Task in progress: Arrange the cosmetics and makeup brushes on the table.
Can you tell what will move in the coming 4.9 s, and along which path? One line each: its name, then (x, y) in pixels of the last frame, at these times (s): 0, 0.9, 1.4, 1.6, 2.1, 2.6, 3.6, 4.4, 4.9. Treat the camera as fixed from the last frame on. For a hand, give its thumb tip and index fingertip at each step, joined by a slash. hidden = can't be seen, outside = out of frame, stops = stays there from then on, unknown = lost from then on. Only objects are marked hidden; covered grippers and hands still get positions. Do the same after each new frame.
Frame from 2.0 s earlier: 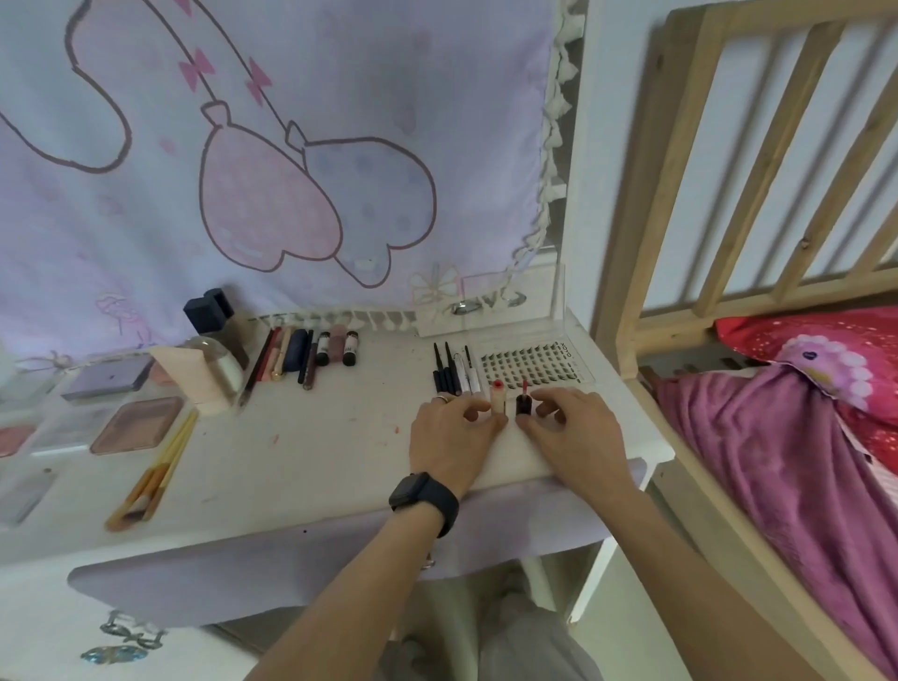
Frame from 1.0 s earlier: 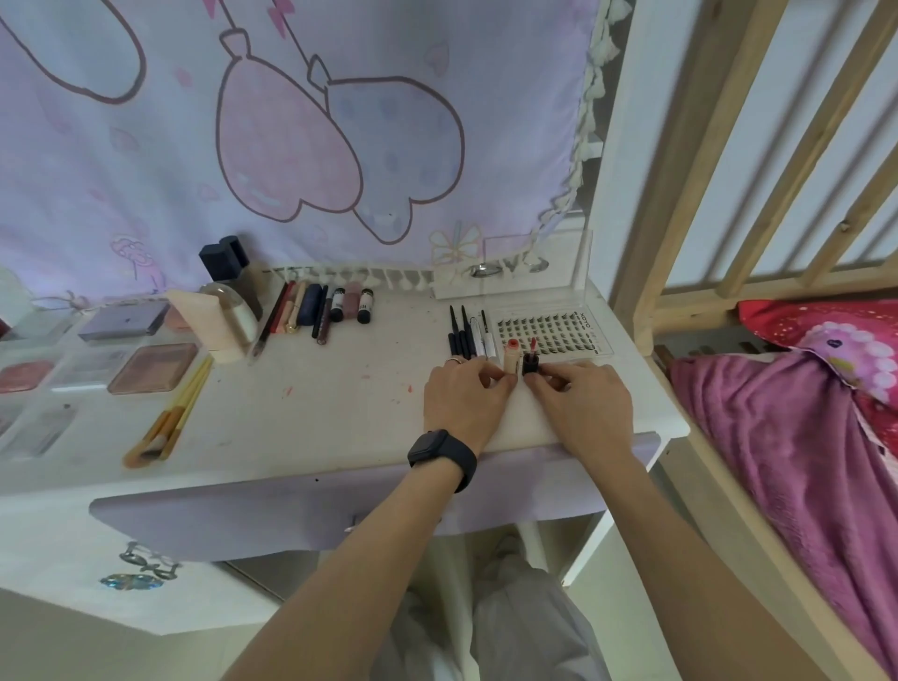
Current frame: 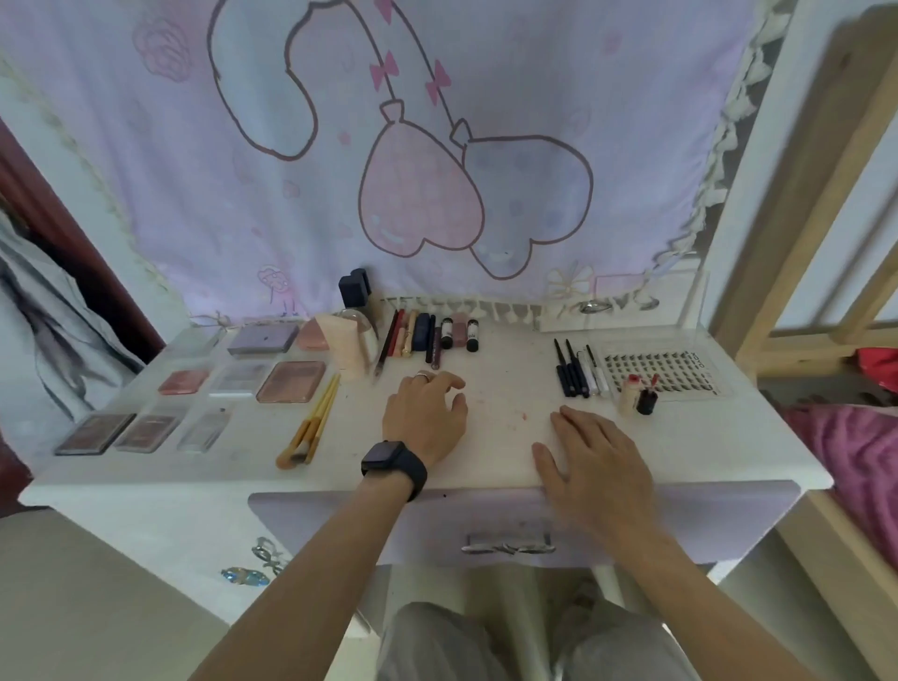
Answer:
white lip tint tube with black base: (473, 337) (476, 344) (490, 375) (489, 391) (509, 414) (521, 414) (511, 413) stops
black and white applicator cap: (473, 323) (485, 338) (493, 348) (470, 372) (536, 424) (534, 413) (525, 411) (528, 411) (538, 404)
left hand: (459, 392)/(460, 380) (479, 352)/(468, 329) (494, 373)/(483, 368) (502, 386)/(497, 393) (532, 423)/(518, 407) (510, 400)/(507, 427) (494, 386)/(505, 426) stops
right hand: (542, 447)/(560, 423) (544, 448)/(561, 417) (544, 447)/(560, 418) (544, 440)/(548, 418) (541, 403)/(528, 444) (532, 383)/(542, 443) (526, 398)/(524, 391) (531, 392)/(522, 396) (533, 407)/(524, 396)

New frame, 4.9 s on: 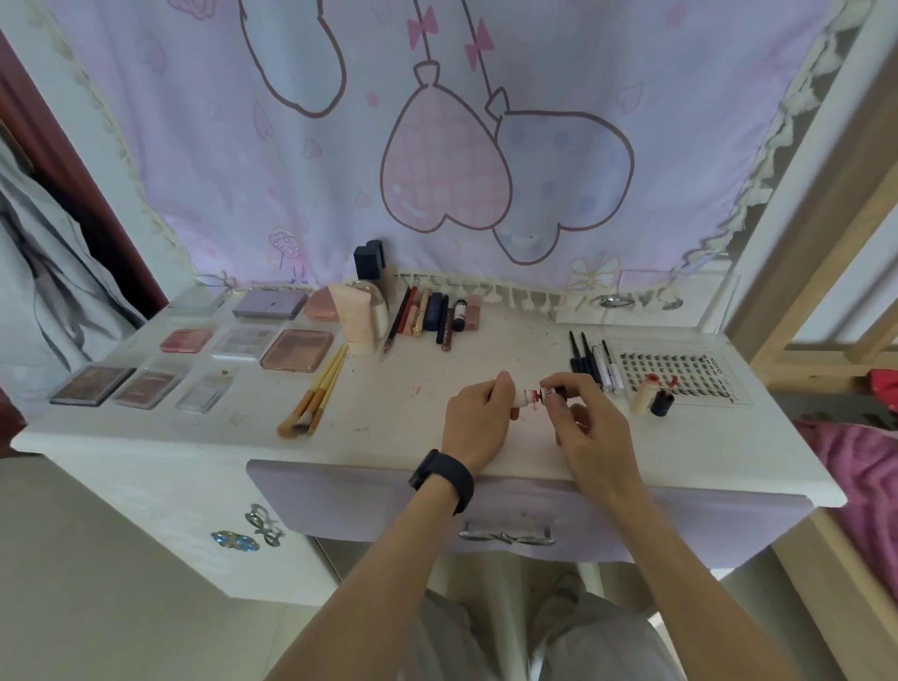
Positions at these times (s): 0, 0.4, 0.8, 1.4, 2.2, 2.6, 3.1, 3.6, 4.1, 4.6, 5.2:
white lip tint tube with black base: (523, 399) (535, 394) (532, 397) (523, 386) (623, 411) (651, 415) stops
black and white applicator cap: (553, 396) (583, 382) (602, 386) (613, 400) (718, 449) (724, 429) (680, 424) (674, 419) stops
left hand: (504, 372)/(517, 416) (538, 393)/(546, 395) (524, 390)/(540, 395) (525, 380)/(538, 367) (633, 421)/(622, 412) (660, 423)/(647, 408) (657, 431)/(639, 420) (658, 429)/(640, 419) (661, 429)/(642, 421) (603, 435)/(600, 434) (422, 384)/(430, 368)
right hand: (549, 398)/(541, 386) (577, 387)/(563, 375) (593, 388)/(578, 374) (615, 410)/(604, 383) (704, 465)/(712, 443) (708, 436)/(727, 427) (674, 430)/(681, 418) (671, 423)/(673, 415) (674, 425)/(676, 415) (674, 492)/(678, 469) (467, 436)/(464, 418)

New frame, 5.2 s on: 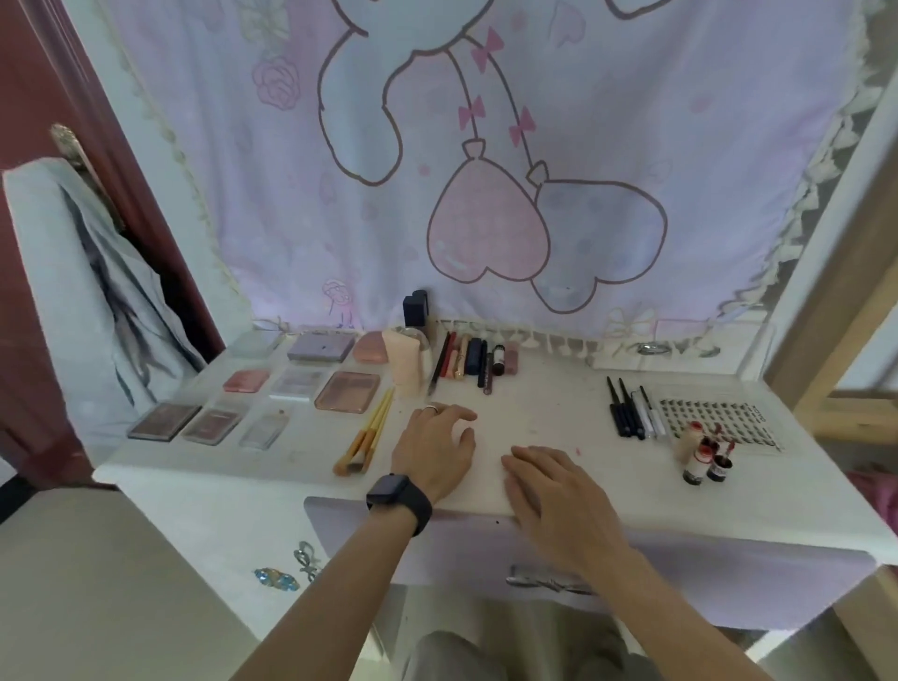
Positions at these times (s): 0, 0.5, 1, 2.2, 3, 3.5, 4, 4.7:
pink lip gloss tube: (511, 362) (514, 374) (517, 387) (560, 458) stops
left hand: (468, 427)/(475, 411) (518, 376)/(514, 351) (522, 380)/(513, 376) (546, 427)/(548, 458) (552, 425)/(558, 475) (549, 425)/(555, 473) (547, 426)/(556, 471) (550, 426)/(559, 465)
right hand: (513, 479)/(509, 461) (508, 480)/(505, 459) (511, 477)/(508, 457) (584, 437)/(555, 463) (587, 451)/(581, 441) (588, 449)/(587, 444) (592, 438)/(584, 446) (586, 449)/(582, 448)

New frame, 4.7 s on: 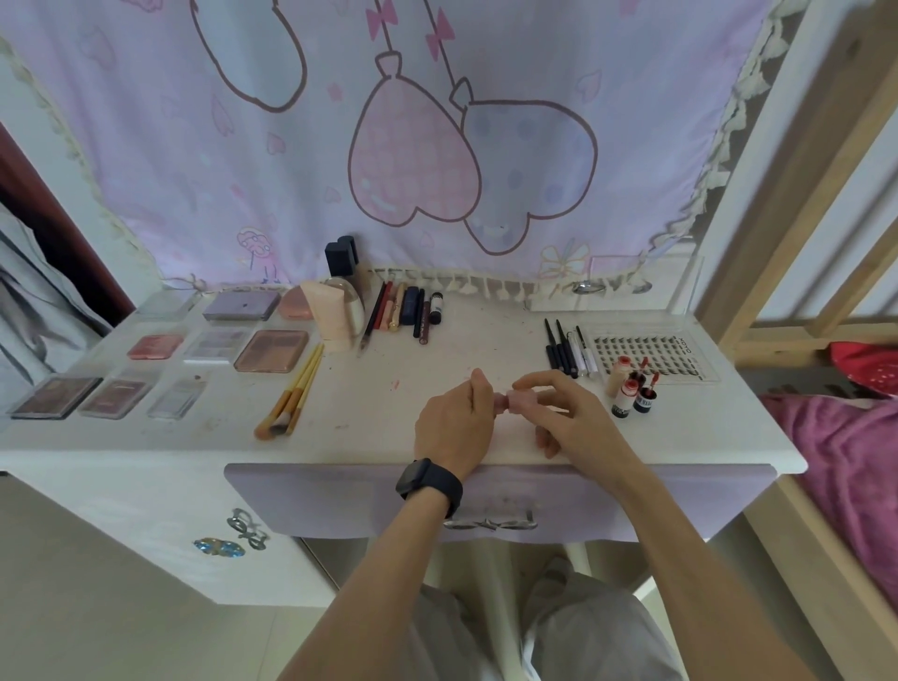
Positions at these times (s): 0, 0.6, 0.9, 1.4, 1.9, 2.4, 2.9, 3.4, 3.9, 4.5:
pink lip gloss tube: (498, 403) (499, 404) (499, 403) (505, 390) (504, 391) (509, 396) (552, 378) (552, 384) (537, 382) (513, 387)
pink applicator cap: (522, 402) (520, 404) (523, 401) (534, 391) (535, 388) (547, 397) (608, 382) (601, 390) (592, 381) (576, 393)
left hand: (479, 370)/(494, 410) (478, 370)/(496, 408) (477, 369)/(499, 406) (509, 388)/(502, 379) (508, 386)/(503, 380) (500, 378)/(513, 392) (549, 334)/(573, 385) (545, 341)/(564, 380) (524, 336)/(556, 376) (504, 346)/(522, 392)
right hand: (516, 391)/(513, 391) (521, 378)/(517, 396) (520, 386)/(520, 385) (528, 384)/(524, 378) (531, 380)/(527, 371) (543, 396)/(536, 382) (604, 393)/(592, 372) (595, 372)/(585, 365) (587, 395)/(577, 372) (567, 397)/(556, 374)

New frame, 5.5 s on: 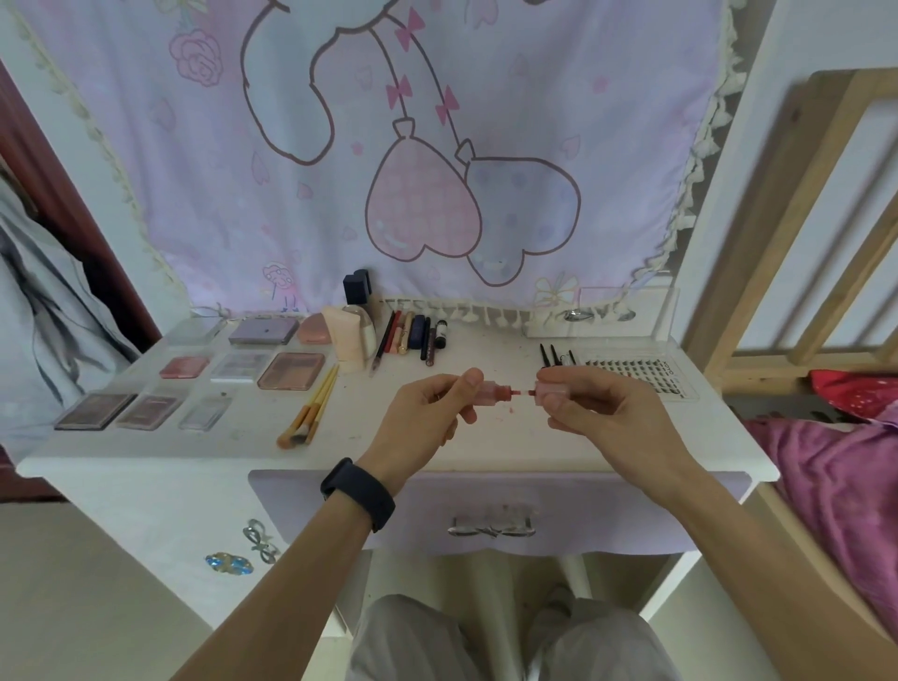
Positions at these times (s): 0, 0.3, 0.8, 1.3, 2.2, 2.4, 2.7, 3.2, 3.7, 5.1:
pink lip gloss tube: (487, 393) (491, 395) (483, 378) (587, 404) (625, 428) stops
pink applicator cap: (551, 395) (542, 398) (604, 402) (684, 451) (658, 436) (654, 436) (647, 436) stops
white lip tint tube with black base: (441, 334) (441, 334) (441, 334) (441, 334) (441, 334) (441, 334) (441, 334) (441, 334) (441, 334) (475, 364)
left hand: (473, 365)/(495, 384) (472, 368)/(496, 386) (476, 373)/(491, 376) (589, 401)/(589, 419) (624, 437)/(610, 423) (626, 438)/(610, 426) (625, 439)/(609, 427) (625, 439)/(604, 431) (509, 445)/(513, 430) (475, 359)/(479, 358)
right hand: (547, 399)/(542, 376) (533, 405)/(528, 380) (601, 414)/(600, 388) (675, 453)/(670, 445) (646, 439)/(649, 424) (643, 436)/(644, 422) (640, 436)/(641, 423) (637, 441)/(639, 421) (570, 492)/(564, 475) (501, 431)/(527, 398)

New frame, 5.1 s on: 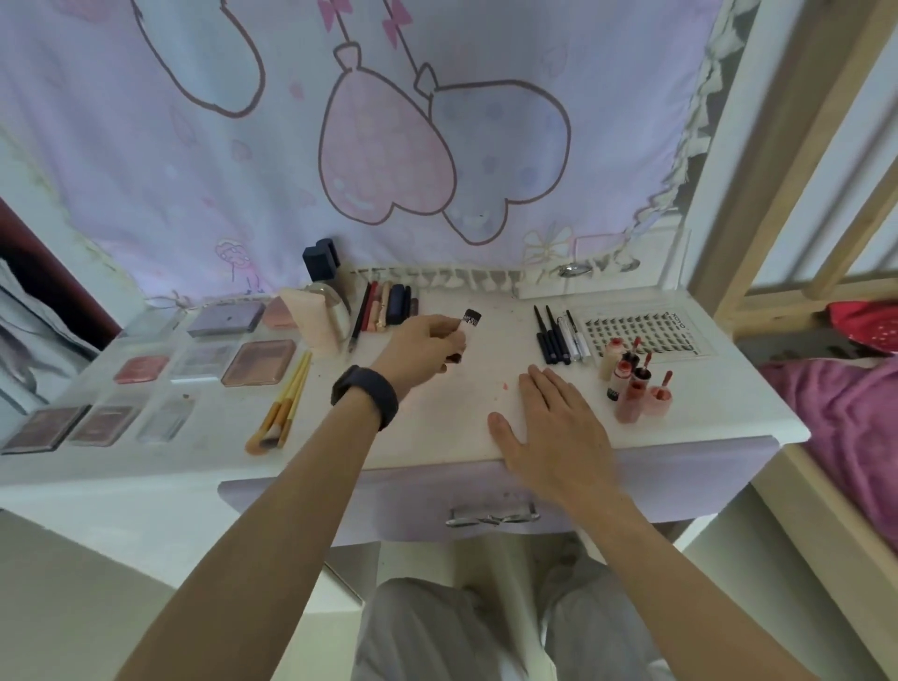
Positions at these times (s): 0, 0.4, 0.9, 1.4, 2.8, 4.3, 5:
white lip tint tube with black base: (462, 338) (483, 429) (526, 478) (531, 473) (493, 469) (493, 460) (489, 453)
black and white applicator cap: (471, 317) hidden hidden hidden (533, 470) (558, 465) (569, 463)
left hand: (460, 334)/(465, 332) (487, 429)/(502, 401) (500, 447)/(494, 495) (522, 426)/(509, 502) (501, 455)/(504, 462) (485, 444)/(494, 461) (477, 437)/(493, 455)
right hand: (496, 413)/(523, 371) (511, 399)/(515, 455) (541, 428)/(557, 514) (572, 441)/(565, 497) (528, 461)/(529, 440) (560, 470)/(545, 449) (584, 471)/(565, 442)

